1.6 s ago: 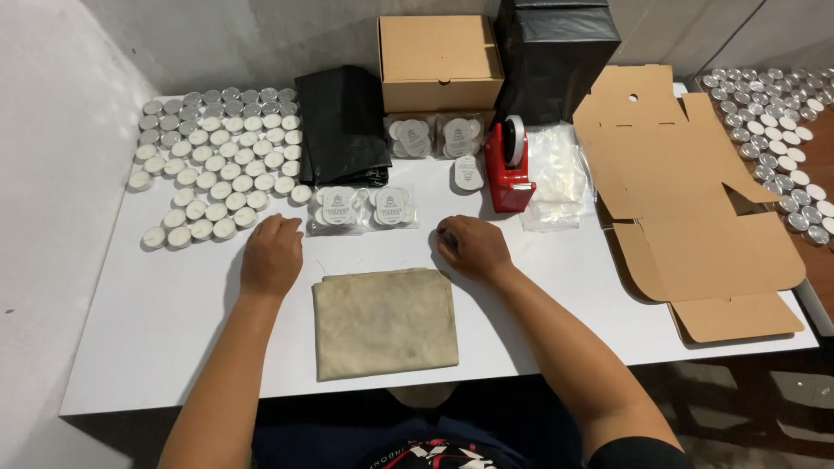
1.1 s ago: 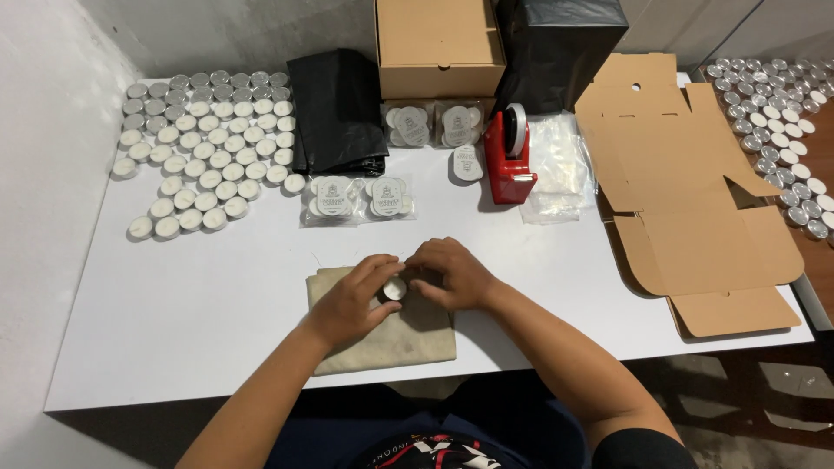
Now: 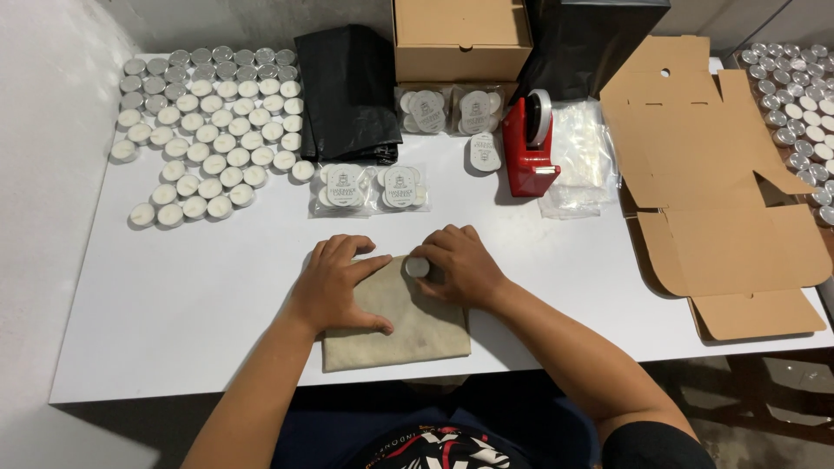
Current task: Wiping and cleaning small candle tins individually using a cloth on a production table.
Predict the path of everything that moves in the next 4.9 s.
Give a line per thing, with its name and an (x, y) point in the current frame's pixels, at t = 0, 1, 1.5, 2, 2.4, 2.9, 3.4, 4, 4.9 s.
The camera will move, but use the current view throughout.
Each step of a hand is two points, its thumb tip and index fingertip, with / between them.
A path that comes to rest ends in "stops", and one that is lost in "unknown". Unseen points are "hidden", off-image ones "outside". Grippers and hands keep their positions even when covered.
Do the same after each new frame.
white tealight candle in metal tin: (417, 267) (415, 273) (416, 272) (403, 310) (405, 308) (405, 310) (422, 270) (415, 288) (412, 281)
left hand: (396, 333)/(387, 263) (390, 350)/(391, 265) stops
right hand: (417, 280)/(415, 256) (419, 288)/(413, 262) (424, 290)/(413, 261) (404, 328)/(393, 301) (407, 324)/(396, 298) (410, 329)/(399, 300) (426, 286)/(418, 258) (415, 304)/(409, 275) (413, 298)/(411, 269)

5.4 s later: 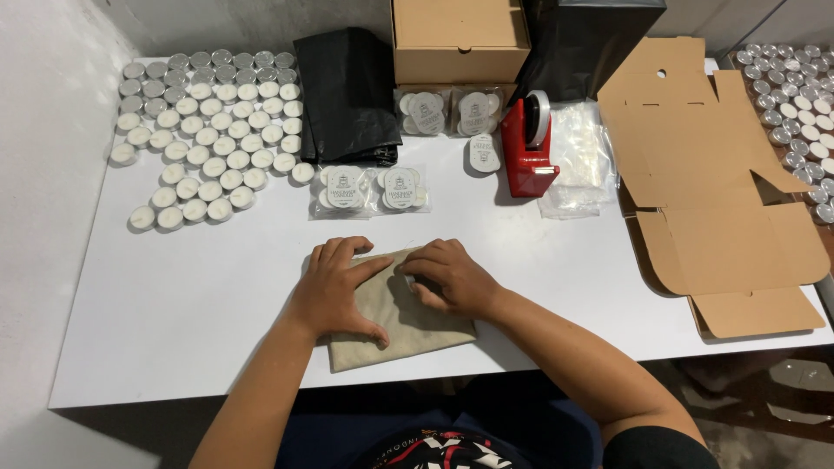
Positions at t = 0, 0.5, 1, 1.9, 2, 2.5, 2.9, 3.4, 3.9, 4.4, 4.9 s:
right hand: (412, 287)/(405, 274) (411, 286)/(409, 269) (407, 303)/(409, 280) (406, 293)/(409, 267) (409, 313)/(414, 287) (406, 298)/(408, 272) (404, 300)/(405, 270) (408, 292)/(408, 273) (412, 283)/(414, 273) (405, 300)/(406, 265) (411, 304)/(413, 283)

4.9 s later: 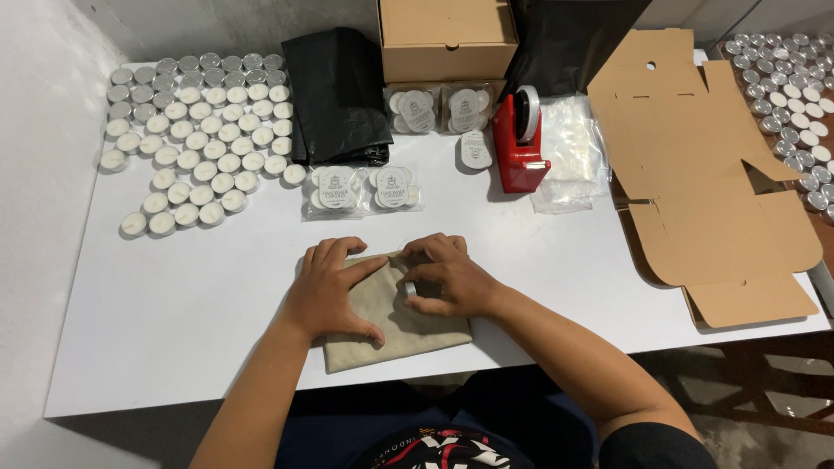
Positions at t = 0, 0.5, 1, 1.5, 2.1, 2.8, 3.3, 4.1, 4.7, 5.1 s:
white tealight candle in metal tin: (410, 289) (407, 287) (408, 291) (408, 290) (402, 300) (406, 282) (401, 306) (404, 294) (409, 295) (411, 290)
left hand: (389, 347)/(384, 261) (389, 347)/(383, 263) (388, 347)/(382, 261) (389, 347)/(383, 262) (392, 330)/(381, 261) (390, 332)/(381, 261) (390, 338)/(381, 259) (390, 345)/(381, 260) stops
right hand: (404, 304)/(407, 282) (403, 299)/(407, 278) (404, 308)/(407, 284) (403, 305)/(406, 283) (402, 311)/(391, 292) (409, 297)/(395, 275) (405, 319)/(386, 300) (398, 309)/(396, 286) stops

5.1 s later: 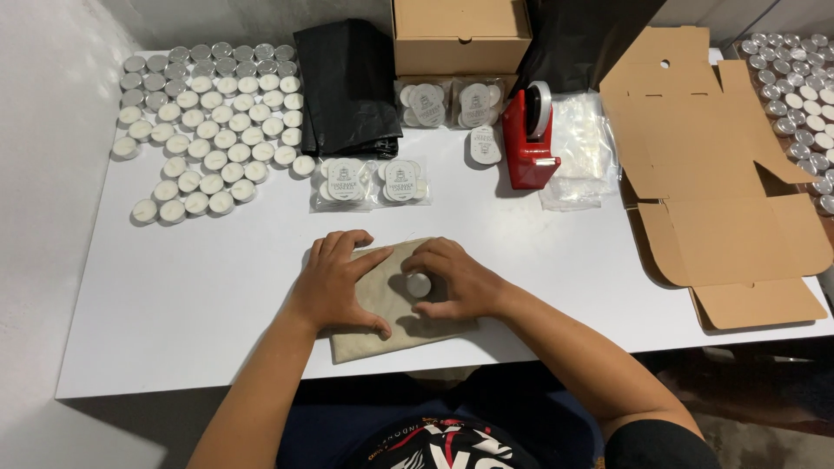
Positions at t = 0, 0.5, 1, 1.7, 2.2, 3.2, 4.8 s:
left hand: (396, 339)/(389, 252) (396, 337)/(391, 252) (395, 336)/(389, 253) (396, 336)/(391, 252) (395, 336)/(390, 253) (397, 331)/(390, 249) outside/(427, 453)
right hand: (412, 309)/(404, 273) (414, 295)/(411, 269) (419, 290)/(407, 270) (418, 290)/(413, 259) (419, 290)/(408, 261) (413, 293)/(405, 270) (415, 286)/(409, 260)

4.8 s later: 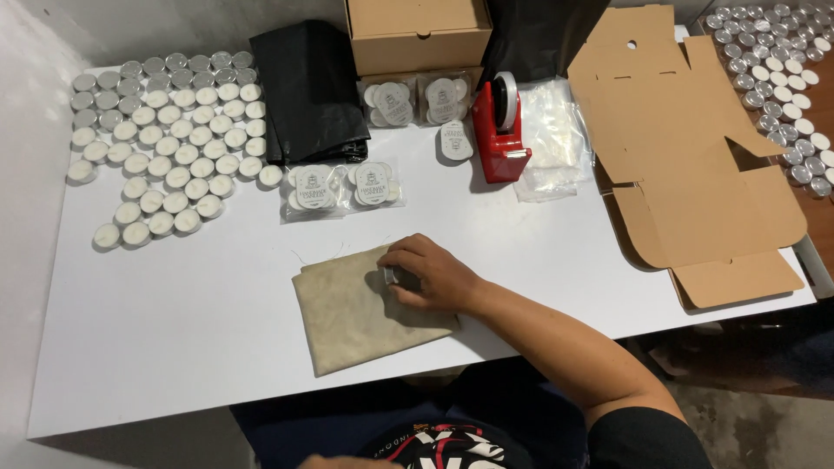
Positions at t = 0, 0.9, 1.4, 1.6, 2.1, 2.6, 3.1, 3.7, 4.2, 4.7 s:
left hand: outside (406, 337)/(373, 261) stops
right hand: (391, 290)/(383, 264) (389, 292)/(386, 267) (388, 286)/(389, 260) (389, 299)/(387, 274) (390, 304)/(393, 279) (390, 304)/(393, 279) (389, 305)/(393, 278) (388, 299)/(387, 273) (389, 303)/(391, 277) (391, 296)/(393, 277)

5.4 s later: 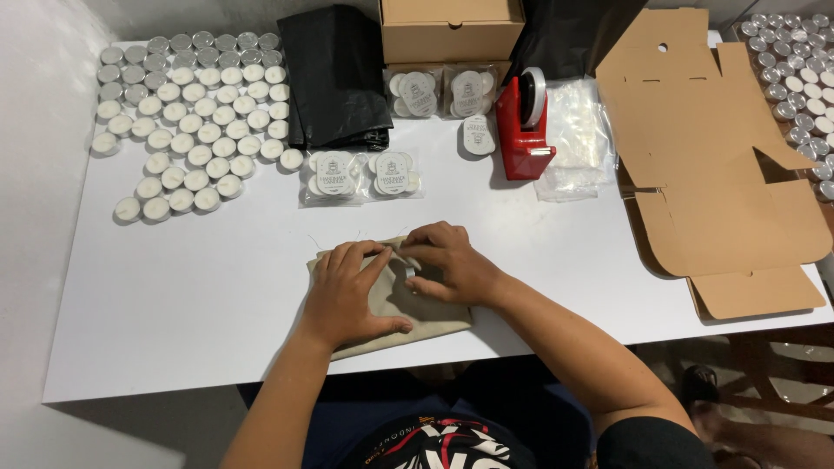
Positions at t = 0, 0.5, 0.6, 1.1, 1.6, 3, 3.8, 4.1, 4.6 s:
white tealight candle in metal tin: (409, 272) (414, 290) (423, 262) (479, 200) stops
white tealight candle in metal tin: (229, 186) (229, 186) (229, 186) (229, 186) (229, 186) (399, 275) stops
left hand: (416, 328)/(387, 253) (415, 327)/(387, 253) (415, 327)/(387, 253) (416, 329)/(385, 253) (319, 233)/(308, 209) (412, 314)/(382, 231) stops
right hand: (407, 284)/(405, 259) (414, 303)/(412, 279) (423, 277)/(420, 252) (472, 210)/(477, 180) (404, 276)/(405, 250) (403, 290)/(391, 265) (395, 293)/(394, 261) (389, 298)/(401, 262) (392, 300)/(401, 261)

